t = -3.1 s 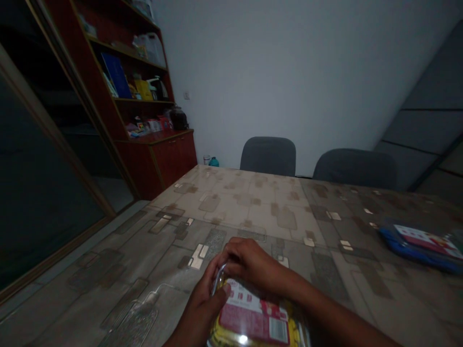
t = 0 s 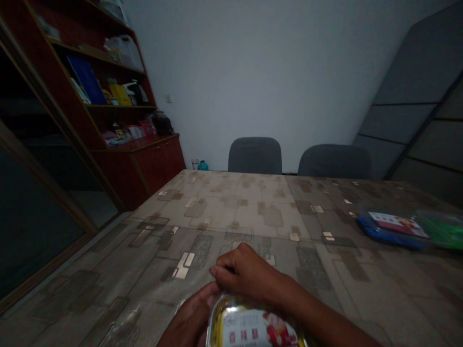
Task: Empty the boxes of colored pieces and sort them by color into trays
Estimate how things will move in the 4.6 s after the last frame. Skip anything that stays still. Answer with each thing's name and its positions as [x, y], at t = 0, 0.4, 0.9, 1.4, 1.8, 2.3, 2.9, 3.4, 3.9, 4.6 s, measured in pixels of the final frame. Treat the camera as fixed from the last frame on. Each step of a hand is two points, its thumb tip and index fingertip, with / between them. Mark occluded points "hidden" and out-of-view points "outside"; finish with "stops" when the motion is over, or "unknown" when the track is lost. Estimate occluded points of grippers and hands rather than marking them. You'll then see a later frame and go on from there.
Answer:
clear plastic box base: [253, 334] [252, 340] [252, 340] [246, 338] [241, 327] [230, 311] [213, 282] [165, 235] [170, 217] [194, 223]
clear lid with red and white label: [257, 330] [260, 339] [260, 340] [258, 339] [275, 332] [265, 332] [325, 299] [313, 297] [302, 295] [292, 289]
bunch of yellow flower-shaped pieces: [253, 334] [250, 337] [249, 337] [243, 335] [238, 325] [228, 311] [215, 279] [166, 233] [187, 234] [190, 258]
left hand: [216, 291]/[231, 283] [231, 298]/[237, 304] [225, 296]/[245, 303] [223, 293]/[235, 297] [229, 301]/[235, 278] [218, 275]/[225, 273] [195, 248]/[203, 240] [147, 213]/[150, 210] [148, 226]/[153, 210] [192, 219]/[206, 217]
right hand: [216, 273]/[231, 288] [267, 323]/[262, 310] [263, 314]/[265, 311] [262, 311]/[271, 320] [280, 303]/[281, 304] [277, 316]/[261, 309] [333, 265]/[321, 270] [323, 268]/[314, 271] [310, 266]/[303, 268] [299, 264]/[294, 269]

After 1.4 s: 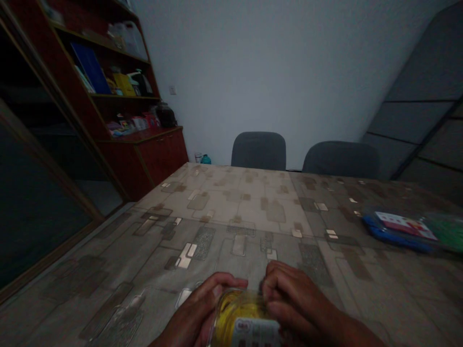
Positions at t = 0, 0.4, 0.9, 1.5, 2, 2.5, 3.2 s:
clear plastic box base: [247, 328] [242, 317] [232, 301] [215, 272] [169, 225] [173, 208] [197, 214]
clear lid with red and white label: [259, 330] [277, 324] [267, 324] [326, 295] [314, 292] [303, 289] [292, 284]
bunch of yellow flower-shaped pieces: [244, 324] [239, 315] [229, 301] [217, 269] [170, 223] [190, 225] [193, 249]
left hand: [226, 283]/[237, 288] [231, 291]/[237, 270] [220, 266]/[227, 264] [198, 239]/[206, 232] [151, 203]/[155, 200] [152, 215]/[157, 200] [195, 211]/[210, 209]
right hand: [264, 303]/[272, 312] [283, 296]/[284, 298] [281, 309]/[263, 301] [337, 262]/[323, 267] [326, 264]/[316, 267] [313, 262]/[305, 264] [301, 259]/[295, 264]

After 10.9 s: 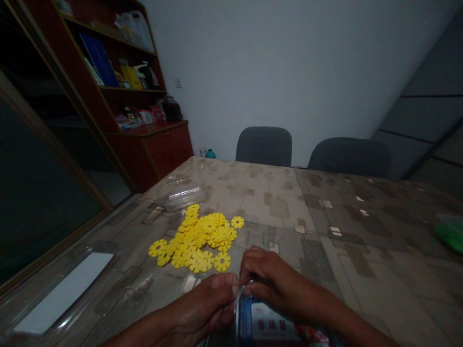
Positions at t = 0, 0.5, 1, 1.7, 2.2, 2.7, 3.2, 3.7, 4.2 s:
labeled clear box of blue pieces: [281, 324] [281, 320] [281, 316] [282, 319] [284, 316] [285, 314] [287, 319] [293, 314] [296, 318]
right hand: [244, 294]/[245, 293] [249, 291]/[245, 287] [251, 275]/[249, 273] [248, 272]/[248, 272] [250, 273]/[248, 273] [245, 275]/[245, 270] [248, 273]/[246, 271] [259, 276]/[258, 269] [258, 287]/[256, 274]

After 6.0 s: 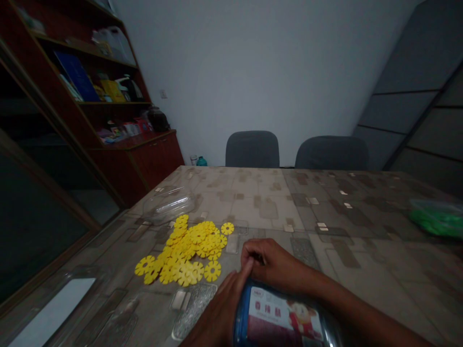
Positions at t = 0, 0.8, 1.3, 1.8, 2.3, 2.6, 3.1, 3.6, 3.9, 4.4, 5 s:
labeled clear box of blue pieces: [284, 318] [276, 315] [276, 315] [273, 299] [268, 281] [273, 295] [274, 304] [273, 300] [279, 299] stops
left hand: [255, 336]/[245, 260] [244, 341]/[236, 267] [240, 339]/[253, 275] outside/[254, 259] [255, 323]/[249, 246] outside/[258, 260] outside/[240, 254] outside/[253, 257] outside/[281, 258] outside/[282, 254] outside/[288, 259]
right hand: [252, 271]/[251, 273] [257, 271]/[254, 277] [277, 277]/[277, 283] [269, 255]/[275, 266] [263, 249]/[270, 255] [266, 255]/[269, 261] [262, 261]/[258, 266] [281, 259]/[290, 270] [294, 262]/[300, 270] [295, 264]/[305, 269] [296, 263]/[308, 264]

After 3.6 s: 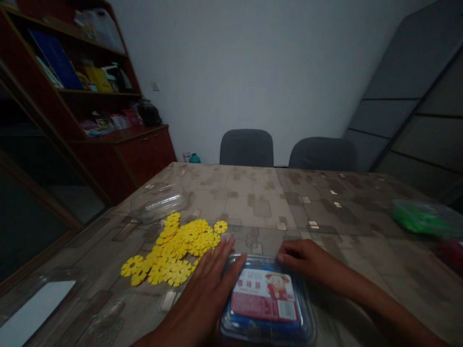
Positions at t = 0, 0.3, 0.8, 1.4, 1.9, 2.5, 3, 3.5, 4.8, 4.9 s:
left hand: outside/[247, 256] outside/[274, 256] outside/[275, 253] outside/[281, 258] outside/[264, 250] [251, 333]/[238, 248] [258, 337]/[245, 245] [263, 340]/[243, 241] [258, 337]/[246, 248] [255, 335]/[247, 253]
right hand: [274, 257]/[282, 268] [287, 261]/[292, 268] [287, 262]/[297, 267] [289, 261]/[300, 262] [290, 262]/[295, 262] [239, 256]/[237, 259] [244, 253]/[244, 254] [245, 250]/[247, 253] [242, 260]/[240, 260] [252, 267]/[244, 259]

